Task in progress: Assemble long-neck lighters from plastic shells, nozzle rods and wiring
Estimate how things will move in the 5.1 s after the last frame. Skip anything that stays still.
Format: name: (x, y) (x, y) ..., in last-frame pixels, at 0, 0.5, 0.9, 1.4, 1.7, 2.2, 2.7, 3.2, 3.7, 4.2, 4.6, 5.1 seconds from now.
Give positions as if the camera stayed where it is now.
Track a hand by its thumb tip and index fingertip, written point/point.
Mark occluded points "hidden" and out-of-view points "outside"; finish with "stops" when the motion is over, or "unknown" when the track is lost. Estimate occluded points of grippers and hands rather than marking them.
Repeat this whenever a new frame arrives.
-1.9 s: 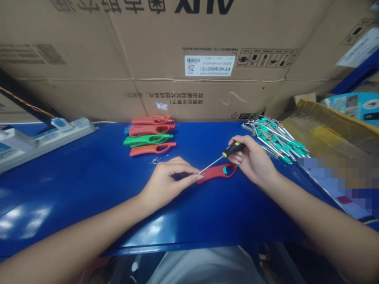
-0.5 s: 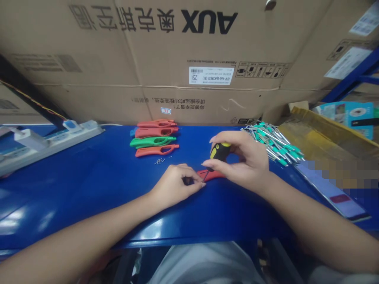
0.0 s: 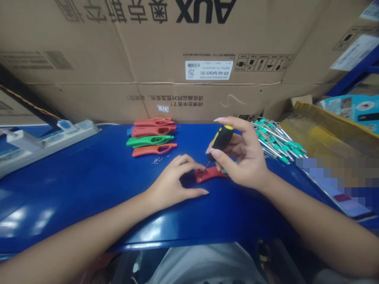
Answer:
black and yellow screwdriver: (217, 147) (215, 149) (213, 156) (212, 154) (209, 150) (206, 149) (207, 151) (206, 153) (206, 155) (215, 156) (209, 155) (209, 153)
left hand: (207, 191)/(206, 173) (201, 186)/(205, 169) stops
right hand: (211, 154)/(216, 123) (209, 159)/(215, 130) (209, 167)/(213, 139) (208, 166)/(208, 138) (205, 161)/(203, 132) (204, 156)/(198, 129) (209, 151)/(197, 130) (200, 151)/(194, 132) (209, 149)/(195, 132) (204, 158)/(199, 139) (210, 150)/(198, 132) (208, 151)/(198, 133)

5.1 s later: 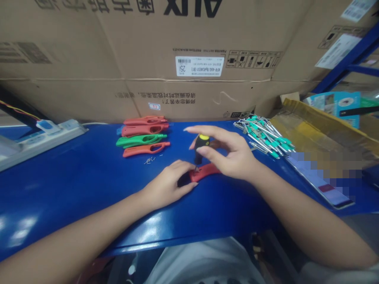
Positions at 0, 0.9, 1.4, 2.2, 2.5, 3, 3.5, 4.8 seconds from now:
right hand: (200, 149)/(189, 131) (196, 150)/(193, 137) (201, 143)/(185, 125) (200, 153)/(182, 142) (199, 152)/(181, 141) (197, 156)/(189, 144) (197, 155)/(188, 139) (197, 157)/(193, 148)

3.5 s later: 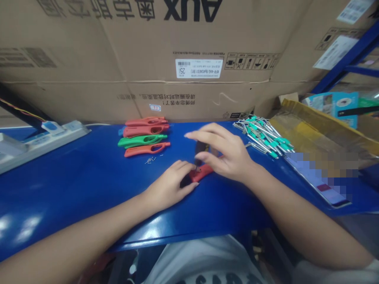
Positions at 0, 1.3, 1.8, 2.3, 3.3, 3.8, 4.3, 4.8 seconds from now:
black and yellow screwdriver: (200, 153) (205, 154) (226, 126) (247, 125) (240, 137) (243, 140) (238, 140) (238, 140)
red long-neck lighter with green trigger: (205, 170) (206, 175) (201, 173) (201, 172) (196, 127) (194, 123) (193, 122) (191, 122)
left hand: (197, 182)/(199, 175) (198, 183)/(201, 175) (187, 182)/(193, 163) (187, 175)/(193, 165) (186, 131)/(185, 131) (191, 127)/(190, 121) (188, 126)/(186, 120) (177, 122)/(176, 124)
right hand: (196, 154)/(187, 139) (196, 157)/(192, 148) (230, 117)/(225, 106) (240, 128)/(238, 124) (243, 147)/(237, 143) (246, 150)/(242, 147) (244, 149)/(239, 145) (242, 148)/(238, 145)

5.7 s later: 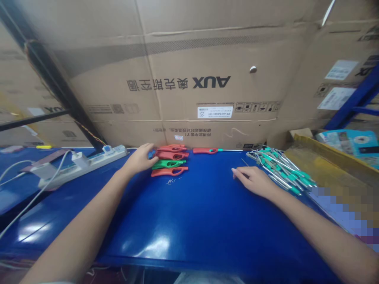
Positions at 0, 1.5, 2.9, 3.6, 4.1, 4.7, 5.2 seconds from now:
red plastic shell half: (172, 155) (173, 154) (209, 173) (219, 176) (218, 201) (217, 201) (216, 197)
red plastic shell half: hidden (173, 158) (211, 188) (216, 189) (213, 182) stops
left hand: (158, 156)/(158, 152) (163, 159)/(160, 154) (203, 183)/(198, 176) (206, 195)/(209, 176) (208, 191)/(209, 189) (206, 200)/(210, 191) (204, 193)/(206, 191)
right hand: (232, 170)/(237, 181) (231, 174)/(238, 185) (226, 180)/(222, 166) (236, 175)/(235, 178) (230, 209)/(224, 192) (227, 195)/(229, 189) (227, 193)/(226, 191)

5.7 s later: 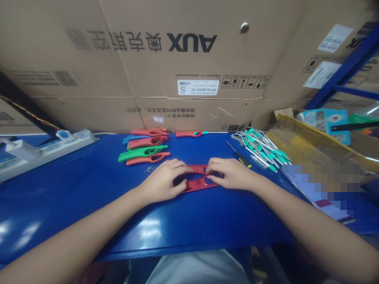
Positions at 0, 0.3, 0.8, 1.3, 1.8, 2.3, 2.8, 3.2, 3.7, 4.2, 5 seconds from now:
igniter assembly with white wires: hidden hidden hidden (247, 136) (237, 130) (197, 170) (196, 177) (198, 179) (198, 180) (199, 182) (199, 184)
left hand: (186, 181)/(196, 174) (185, 181)/(196, 175) (186, 181)/(195, 176) (183, 180)/(192, 176) (172, 182)/(184, 178) (192, 175)/(196, 163) (194, 178)/(195, 182) (191, 182)/(197, 177) (192, 183)/(197, 179) (192, 185)/(198, 181) (193, 187)/(198, 183)
right hand: (208, 178)/(207, 177) (238, 145)/(238, 142) (247, 149)/(248, 149) (250, 144)/(251, 144) (243, 135)/(243, 133) (209, 173)/(207, 170) (208, 179)/(203, 176) (207, 182)/(201, 178) (207, 184)/(200, 180) (205, 185)/(203, 181) (207, 186)/(201, 184)

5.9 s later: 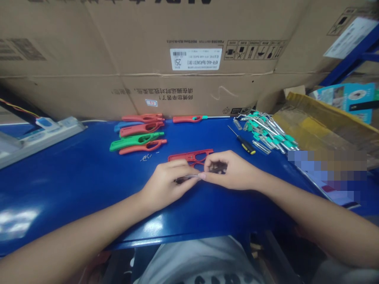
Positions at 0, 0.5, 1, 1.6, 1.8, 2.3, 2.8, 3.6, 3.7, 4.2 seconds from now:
igniter assembly with white wires: (198, 175) (202, 155) (202, 157) (200, 156) (201, 154) (200, 156) (202, 167) (202, 168) stops
left hand: (199, 178)/(202, 177) (195, 163)/(194, 160) (190, 158)/(190, 154) (187, 153)/(187, 149) (186, 152)/(187, 149) (188, 154)/(187, 151) (189, 166)/(192, 165) (191, 169)/(195, 167) (190, 168)/(195, 166) (193, 170)/(199, 168)
right hand: (200, 177)/(208, 178) (214, 156)/(222, 158) (216, 158)/(221, 157) (214, 161)/(213, 161) (216, 159)/(213, 158) (220, 160)/(211, 160) (218, 171)/(218, 169) (218, 168)/(219, 169) stops

